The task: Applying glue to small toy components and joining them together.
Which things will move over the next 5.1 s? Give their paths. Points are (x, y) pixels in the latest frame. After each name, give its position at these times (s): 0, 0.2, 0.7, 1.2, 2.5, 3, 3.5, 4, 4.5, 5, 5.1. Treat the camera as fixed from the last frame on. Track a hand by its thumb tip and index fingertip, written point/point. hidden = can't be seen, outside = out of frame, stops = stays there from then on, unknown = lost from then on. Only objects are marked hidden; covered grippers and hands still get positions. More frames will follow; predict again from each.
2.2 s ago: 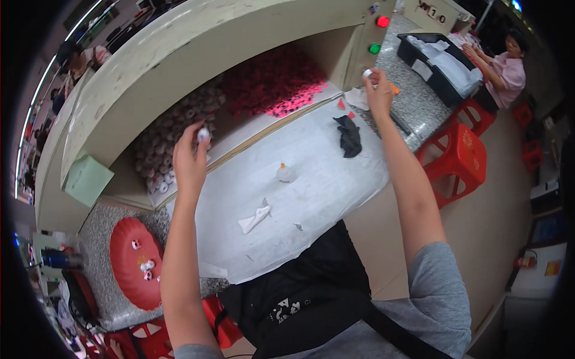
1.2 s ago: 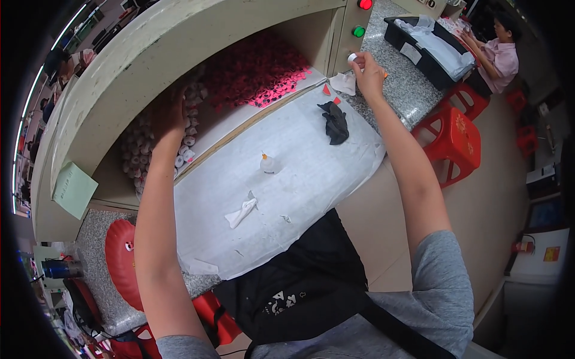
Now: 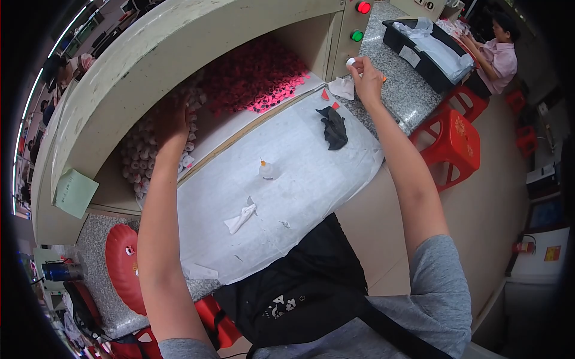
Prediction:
translucent glue bottle with orange nozzle: (267, 171) (267, 171) (267, 171) (267, 171) (267, 171) (267, 171) (267, 171) (269, 171) (268, 230) (245, 284) (245, 285)
white toy cat head with pink bow: hidden hidden hidden hidden hidden hidden hidden (208, 251) (210, 263) (215, 264) (217, 262)
left hand: (184, 107)/(186, 91) (183, 107)/(184, 92) (182, 111)/(182, 96) (181, 109)/(181, 94) (182, 108)/(182, 93) (182, 108)/(181, 92) (176, 141)/(173, 126) (211, 257)/(202, 244) (216, 272)/(203, 260) (221, 274)/(206, 255) (223, 273)/(207, 254)
right hand: (351, 67)/(357, 62) (352, 69)/(356, 61) (348, 66)/(358, 62) (348, 66)/(357, 63) (347, 69)/(357, 63) (348, 68)/(357, 62) (351, 76)/(361, 66) (274, 180)/(276, 163) (279, 231)/(284, 207) (253, 296)/(264, 265) (253, 300)/(263, 270)

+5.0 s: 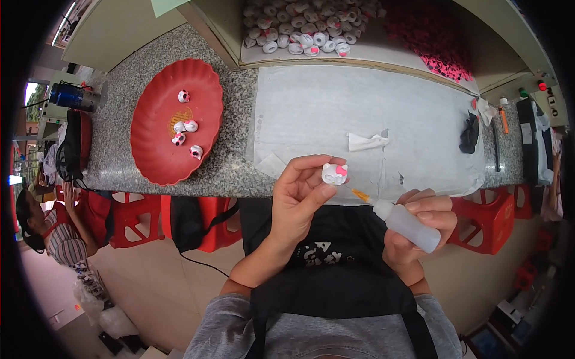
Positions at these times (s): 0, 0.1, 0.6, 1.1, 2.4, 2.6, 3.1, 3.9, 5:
translucent glue bottle with orange nozzle: (407, 225) (406, 227) (398, 229) (395, 232) (393, 231) (391, 232) (396, 226) (406, 37) (389, 176)
white toy cat head with pink bow: (334, 173) (338, 173) (339, 174) hidden (343, 180) (343, 180) (340, 173) (287, 157) (340, 167)
right hand: (392, 241)/(424, 214) (385, 246)/(419, 218) (376, 246)/(413, 222) (371, 250)/(407, 224) (372, 245)/(408, 226) (370, 246)/(404, 227) (374, 238)/(409, 219) (403, 37)/(408, 35) (361, 180)/(367, 174)

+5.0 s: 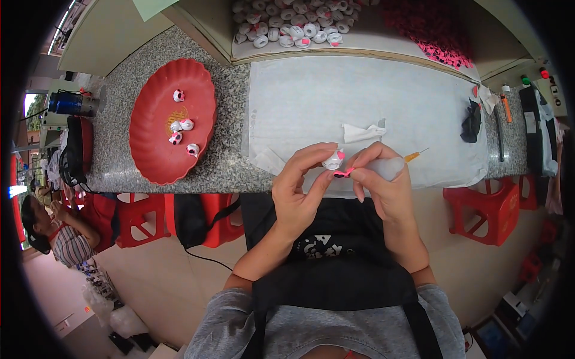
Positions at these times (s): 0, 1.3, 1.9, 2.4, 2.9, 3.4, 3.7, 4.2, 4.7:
translucent glue bottle with orange nozzle: (386, 168) (375, 180) (375, 184) (380, 185) (377, 176) (377, 178) (377, 183) (377, 188) (404, 175)
white toy cat head with pink bow: (333, 160) (341, 176) (341, 181) (347, 187) (341, 171) (343, 171) (345, 176) (337, 182) hidden
tiny pink toy sunglasses: (342, 173) (341, 184) (342, 189) (345, 194) (342, 179) (341, 179) (345, 185) hidden hidden
left hand: (332, 173)/(326, 151) (335, 189)/(337, 167) unknown
right hand: (356, 173)/(361, 166) (343, 191)/(342, 165) (343, 193)/(343, 171) (349, 196)/(348, 174) (347, 179)/(341, 163) (347, 178)/(342, 158) (349, 185)/(346, 162) (349, 189)/(349, 164) (383, 172)/(383, 152)

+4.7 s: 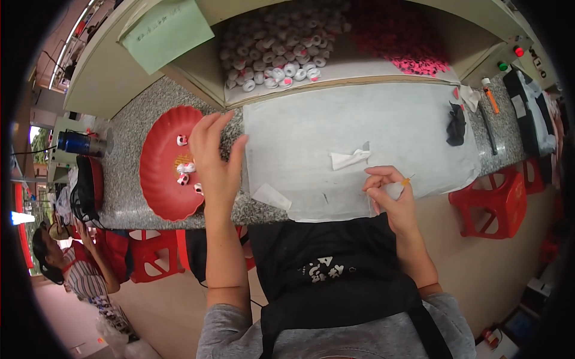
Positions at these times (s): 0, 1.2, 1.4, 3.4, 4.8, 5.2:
translucent glue bottle with orange nozzle: (392, 191) (394, 196) (374, 198) (376, 239) (372, 239) (404, 152)
white toy cat head with pink bow: hidden (298, 162) (302, 177) (315, 198) (317, 199) (277, 184)
left hand: (245, 138)/(231, 117) (302, 166)/(300, 152) (301, 183)/(298, 167) (317, 212)/(309, 183) (323, 214)/(315, 189) (286, 197)/(272, 173)
right hand: (371, 191)/(369, 173) (391, 211)/(386, 186) (378, 211)/(373, 183) (358, 255)/(390, 234) (353, 256)/(386, 232) (391, 157)/(404, 142)

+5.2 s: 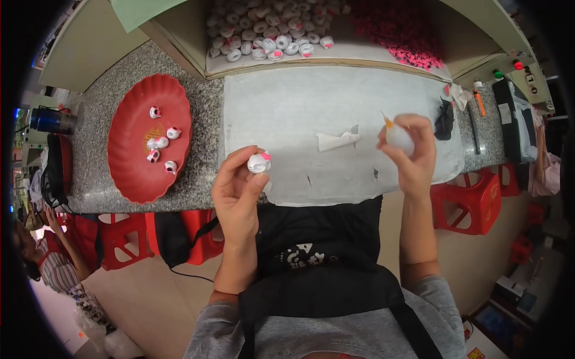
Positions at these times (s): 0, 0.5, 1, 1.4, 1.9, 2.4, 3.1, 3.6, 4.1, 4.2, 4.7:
translucent glue bottle with orange nozzle: (399, 139) (398, 118) (396, 100) (395, 87) (356, 153) (354, 174) (349, 185) (350, 190) (353, 186) stops
white toy cat head with pink bow: (260, 162) (248, 173) (242, 176) (251, 175) (280, 200) (289, 174) (296, 182) (308, 195) (313, 190) (313, 188) (308, 180)
tiny pink toy sunglasses: hidden hidden hidden hidden hidden (310, 180) (300, 187) (313, 200) (312, 194) (312, 192) (311, 186)
tiny pink toy sunglasses: hidden hidden hidden hidden hidden (310, 180) (300, 187) (313, 200) (317, 195) (317, 194) (311, 186)
left hand: (269, 178)/(255, 150) (280, 170)/(271, 143) (278, 168)/(270, 138) (282, 167)/(278, 134) (308, 185)/(309, 152) (298, 185)/(291, 160) (301, 194)/(296, 170) (309, 204)/(308, 184) (311, 200)/(312, 180) (310, 197)/(312, 177) (306, 192)/(306, 169)
right hand: (385, 142)/(400, 128) (383, 43)/(370, 31) (377, 33)/(372, 23) (373, 77)/(373, 77) (329, 152)/(336, 152) (323, 178)/(328, 172) (316, 193)/(321, 168) (317, 201)/(314, 180) (319, 199)/(322, 177) (319, 198)/(323, 176) (317, 189)/(317, 169)

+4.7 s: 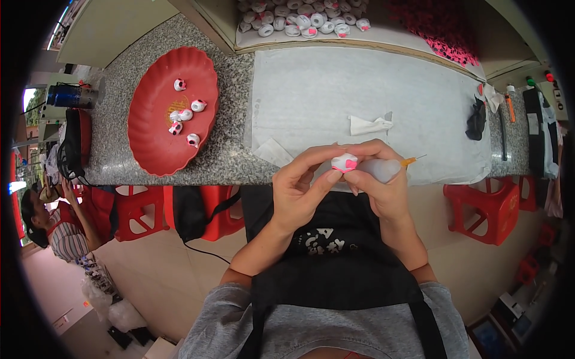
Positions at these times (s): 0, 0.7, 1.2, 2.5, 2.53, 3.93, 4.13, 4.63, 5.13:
translucent glue bottle with orange nozzle: (383, 170) (380, 168) (386, 178) (404, 180) (406, 181) (392, 212) stops
white toy cat head with pink bow: (344, 162) (340, 162) (322, 194) (161, 118) stops
left hand: (337, 175)/(338, 151) (336, 175)/(339, 152) (347, 199)/(349, 175) (358, 27)/(357, 14) (360, 23)/(359, 11) (327, 175)/(314, 140) (330, 176)/(317, 141) (327, 176)/(314, 142) (331, 178)/(321, 144)
right hand: (348, 173)/(350, 152) (347, 173)/(348, 152) (357, 190)/(358, 168) (374, 188)/(383, 144) (377, 190)/(387, 146) (360, 232)/(405, 206) (359, 233)/(407, 207) (360, 233)/(404, 212) (368, 231)/(406, 211)

